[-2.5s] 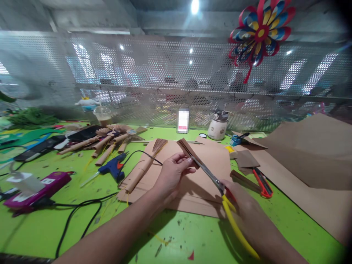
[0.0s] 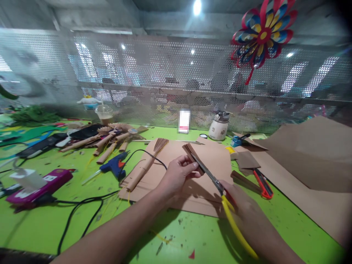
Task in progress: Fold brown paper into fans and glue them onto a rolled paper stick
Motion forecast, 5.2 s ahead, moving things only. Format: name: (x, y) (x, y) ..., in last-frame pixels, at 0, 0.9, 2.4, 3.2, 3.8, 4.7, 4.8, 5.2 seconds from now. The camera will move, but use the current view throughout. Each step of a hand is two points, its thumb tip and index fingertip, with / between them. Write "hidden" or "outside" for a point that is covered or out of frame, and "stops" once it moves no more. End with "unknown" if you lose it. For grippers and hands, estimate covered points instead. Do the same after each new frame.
scissors with red and yellow handles: (222, 191) (222, 190) (222, 190) (222, 188) (223, 189) (235, 174) (236, 174) (273, 199)
pleated brown paper piece: (194, 158) (195, 161) (198, 165) (202, 168) (203, 169) (201, 161) (201, 161) (203, 164)
left hand: (202, 164)/(199, 161) (204, 166)/(202, 164) (209, 172)/(206, 169) (213, 176)/(209, 174) (213, 176)/(210, 174) (206, 173)/(203, 172) (205, 172)/(203, 172) (205, 170)/(205, 166)
right hand: (228, 203)/(217, 184) (227, 203)/(217, 184) (227, 202)/(217, 183) (229, 202)/(218, 181) (228, 201)/(218, 182) (240, 186)/(234, 169) (240, 187)/(235, 170) (284, 212)/(265, 191)

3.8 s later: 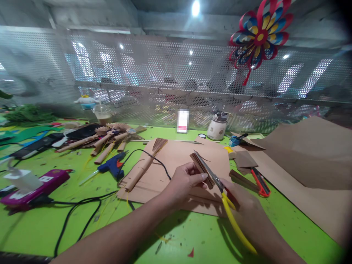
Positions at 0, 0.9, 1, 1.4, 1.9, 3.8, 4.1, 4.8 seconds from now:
scissors with red and yellow handles: (222, 188) (234, 174) (235, 174) (272, 201) (288, 212) stops
pleated brown paper piece: (201, 169) (200, 161) (199, 160) (201, 163) (206, 165) (200, 169) (207, 174) (206, 179)
left hand: (211, 175)/(208, 173) (205, 172)/(202, 172) (204, 171)/(202, 171) (203, 169)/(203, 166) (205, 171)/(206, 168) (207, 173)/(201, 179) (215, 179)/(211, 179) (209, 174)/(209, 183)
right hand: (227, 200)/(216, 181) (238, 185)/(232, 168) (239, 185)/(233, 169) (281, 210)/(262, 190) (286, 203)/(271, 190) (266, 201)/(271, 210) unknown

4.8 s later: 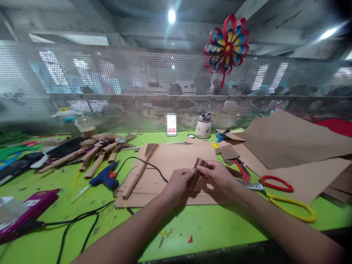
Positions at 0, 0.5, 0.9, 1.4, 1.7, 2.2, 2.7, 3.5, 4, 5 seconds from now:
pleated brown paper piece: (197, 175) (198, 173) (197, 174) (198, 174) (197, 173) (197, 174) (201, 183) (204, 184) (199, 175) (189, 163)
left hand: (199, 169)/(200, 177) (198, 170)/(196, 177) (192, 166)/(191, 172) (202, 171)/(202, 173) (197, 170)/(195, 174) (196, 169)/(192, 171) (201, 175)/(195, 175) (207, 179)/(203, 183) (200, 172)/(198, 175) (188, 161)/(187, 162)
right hand: (198, 168)/(201, 173) (197, 173)/(198, 177) (197, 176)/(202, 181) (199, 171)/(204, 179) (200, 170)/(207, 179) (197, 178)/(195, 179) (205, 167)/(205, 170) (205, 168)/(206, 171) (202, 173)/(202, 171) (282, 199)/(260, 186)

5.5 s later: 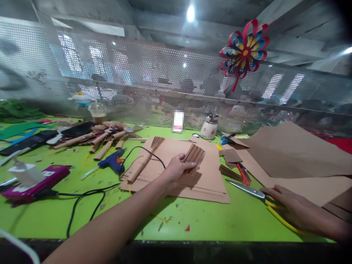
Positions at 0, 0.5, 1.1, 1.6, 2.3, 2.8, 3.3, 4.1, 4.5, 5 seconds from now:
scissors with red and yellow handles: (255, 189) (246, 180) (210, 172) (210, 173) (210, 174) (211, 175) (211, 175) (212, 177) stops
pleated brown paper piece: (193, 158) (191, 151) (190, 149) (191, 150) (191, 151) (191, 152) (192, 152) (192, 154) stops
left hand: (198, 163)/(195, 157) (196, 157)/(193, 149) (195, 154)/(192, 145) (196, 155)/(192, 148) (197, 156)/(192, 148) (197, 157)/(193, 149) (197, 157)/(194, 149) (196, 154)/(195, 151) stops

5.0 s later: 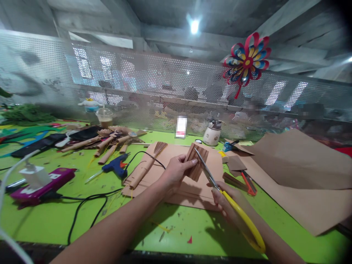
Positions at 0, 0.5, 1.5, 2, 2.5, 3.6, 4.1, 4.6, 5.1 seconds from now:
pleated brown paper piece: (195, 162) (195, 163) (198, 169) (199, 172) (199, 171) (196, 171) stops
left hand: (200, 162)/(199, 159) (196, 156)/(194, 160) (205, 167)/(201, 166) (208, 169)/(203, 169) (201, 158)/(196, 169) (199, 158)/(196, 169) (201, 161)/(197, 171) stops

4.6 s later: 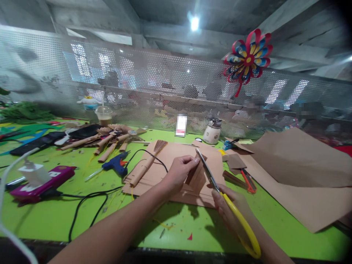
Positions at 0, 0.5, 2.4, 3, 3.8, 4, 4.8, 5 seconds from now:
scissors with red and yellow handles: (218, 190) (217, 190) (256, 199) stops
pleated brown paper piece: (196, 171) (196, 171) (183, 172) (182, 168) (180, 168) hidden hidden hidden
second folded brown paper strip: (235, 180) (235, 180) (235, 180) (235, 180) (212, 165) (206, 167) stops
left hand: (201, 158)/(198, 169) (202, 158)/(198, 170) (188, 161)/(188, 158) (188, 160)/(187, 153) (215, 175)/(215, 173) (209, 169)/(204, 166) (203, 172)/(199, 178) (202, 168)/(198, 172)
right hand: (212, 190)/(207, 191) (211, 190)/(206, 189) (198, 190)/(198, 192) (310, 244)/(303, 241) (218, 170)/(216, 171) (207, 171)/(205, 174) (216, 173)/(216, 176) (218, 170)/(218, 173)

